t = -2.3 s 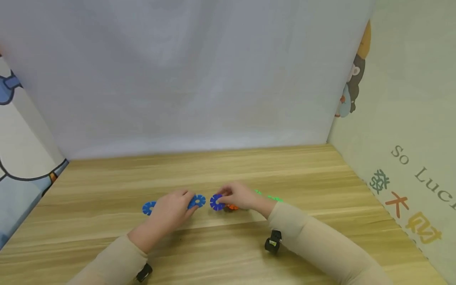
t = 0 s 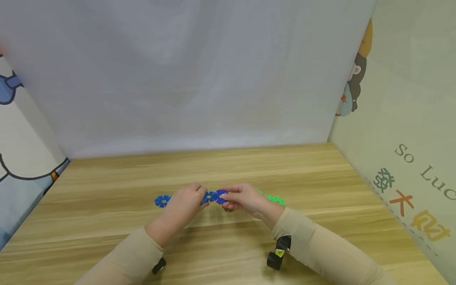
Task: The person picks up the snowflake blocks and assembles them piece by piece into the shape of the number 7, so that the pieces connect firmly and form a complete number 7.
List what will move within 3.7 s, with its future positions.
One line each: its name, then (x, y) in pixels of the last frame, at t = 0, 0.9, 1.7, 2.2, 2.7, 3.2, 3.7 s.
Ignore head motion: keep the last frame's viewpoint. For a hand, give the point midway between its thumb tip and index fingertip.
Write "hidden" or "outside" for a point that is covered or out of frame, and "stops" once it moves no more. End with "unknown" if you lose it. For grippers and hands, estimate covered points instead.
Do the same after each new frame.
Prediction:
light blue snowflake block chain: (185, 199) (174, 205) (181, 209) (180, 192) (184, 178) (178, 180) (176, 192)
dark blue snowflake block: (221, 196) (212, 201) (217, 207) (218, 195) (223, 184) (218, 184) (218, 193)
left hand: (205, 197) (195, 203) (202, 206) (205, 193) (223, 181) (220, 181) (219, 191)
right hand: (219, 190) (209, 195) (214, 200) (218, 187) (223, 176) (243, 168) (242, 189)

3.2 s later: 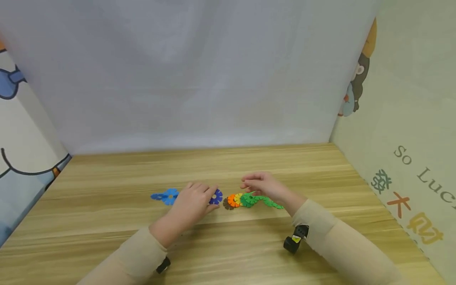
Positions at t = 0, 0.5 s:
light blue snowflake block chain: (174, 197) (172, 210)
dark blue snowflake block: (215, 197) (215, 207)
left hand: (217, 194) (216, 205)
right hand: (240, 179) (240, 200)

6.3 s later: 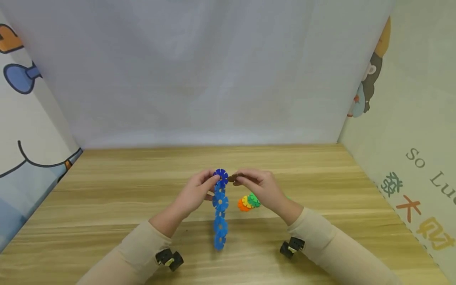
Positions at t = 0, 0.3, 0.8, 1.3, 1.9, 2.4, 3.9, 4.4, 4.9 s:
light blue snowflake block chain: (220, 215) (221, 216) (223, 218) (222, 221) (218, 224) (216, 227) (226, 229) (215, 232) (219, 211)
dark blue snowflake block: (221, 177) (221, 178) (222, 180) (222, 183) (220, 185) (219, 188) (214, 194) (209, 190) (206, 182)
brown snowflake block: (234, 178) (235, 178) (237, 180) (237, 183) (235, 185) (233, 187) hidden (224, 188) (220, 179)
left hand: (218, 175) (219, 178) (220, 180) (220, 182) (219, 185) (218, 187) (226, 185) (223, 186) (221, 179)
right hand: (231, 176) (232, 177) (232, 178) (232, 181) (229, 185) (227, 187) (227, 185) (254, 191) (245, 199)

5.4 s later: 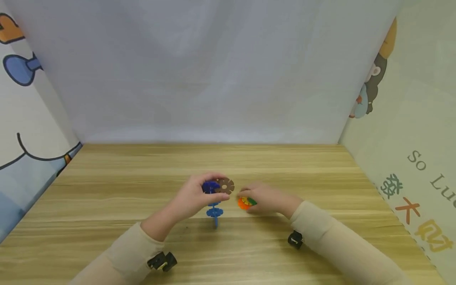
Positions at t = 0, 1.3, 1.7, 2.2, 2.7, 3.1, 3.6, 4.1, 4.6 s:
light blue snowflake block chain: (214, 211) (209, 207) (209, 204) (206, 205) (208, 205) (209, 203) (211, 200) (204, 188) (193, 177)
brown snowflake block: (224, 186) (224, 186) (223, 180) (223, 182) (225, 184) (223, 181) (219, 178) (203, 173) (201, 166)
orange snowflake block: (244, 203) (240, 183) (239, 180) (238, 180) (235, 183) (232, 178) (230, 176) (213, 162) (208, 149)
yellow snowflake block: (247, 200) (247, 200) (247, 200) (247, 200) (247, 200) (247, 200) (247, 200) (247, 200) (224, 165)
left hand: (227, 184) (226, 183) (226, 177) (226, 180) (229, 182) (230, 180) (224, 174) (215, 171) (210, 161)
right hand: (238, 200) (235, 180) (236, 178) (237, 180) (233, 181) (230, 179) (232, 179) (233, 183) (235, 189)

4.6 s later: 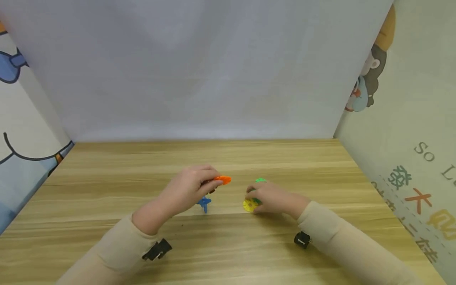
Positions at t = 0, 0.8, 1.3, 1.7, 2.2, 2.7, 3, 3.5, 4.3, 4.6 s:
light blue snowflake block chain: (204, 203) (193, 192) (191, 194) (194, 203) (200, 213) (205, 214) (208, 210) hidden hidden hidden
brown snowflake block: (212, 190) (205, 182) (204, 182) (209, 189) (216, 197) (220, 197) (222, 197) hidden hidden hidden
orange snowflake block: (223, 180) (215, 174) (216, 173) (221, 179) (227, 187) (233, 186) (235, 184) (229, 186) (230, 194) (236, 204)
yellow snowflake block: (250, 205) (234, 175) (232, 173) (237, 177) (241, 187) (243, 187) (245, 186) (241, 185) (239, 193) (247, 204)
left hand: (220, 183) (211, 176) (212, 175) (216, 181) (224, 189) (228, 192) (230, 189) (230, 188) (236, 192) (243, 201)
right hand: (245, 202) (230, 170) (228, 166) (232, 171) (235, 178) (236, 180) (237, 176) (241, 180) (267, 190) (272, 213)

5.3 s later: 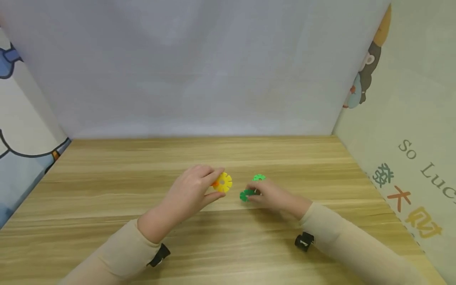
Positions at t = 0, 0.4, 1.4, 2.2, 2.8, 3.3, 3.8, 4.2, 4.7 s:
light blue snowflake block chain: hidden hidden hidden (182, 175) (191, 176) (192, 184) (179, 173) stops
orange snowflake block: (216, 184) (216, 184) hidden hidden (217, 198) (217, 200) (215, 205) (216, 203) hidden
yellow snowflake block: (223, 182) (223, 181) (224, 190) (220, 188) (223, 193) (224, 194) (219, 201) stops
dark green snowflake block: (247, 195) (242, 174) (236, 184) (231, 185) (233, 190) (233, 192) (228, 198) (227, 200) (229, 195)
left hand: (221, 181) (223, 179) (223, 188) (219, 185) (226, 192) (232, 194) (226, 199) (227, 200) (228, 196)
right hand: (243, 194) (239, 175) (234, 188) (230, 185) (234, 187) (237, 185) (256, 179) (254, 182) (249, 183)

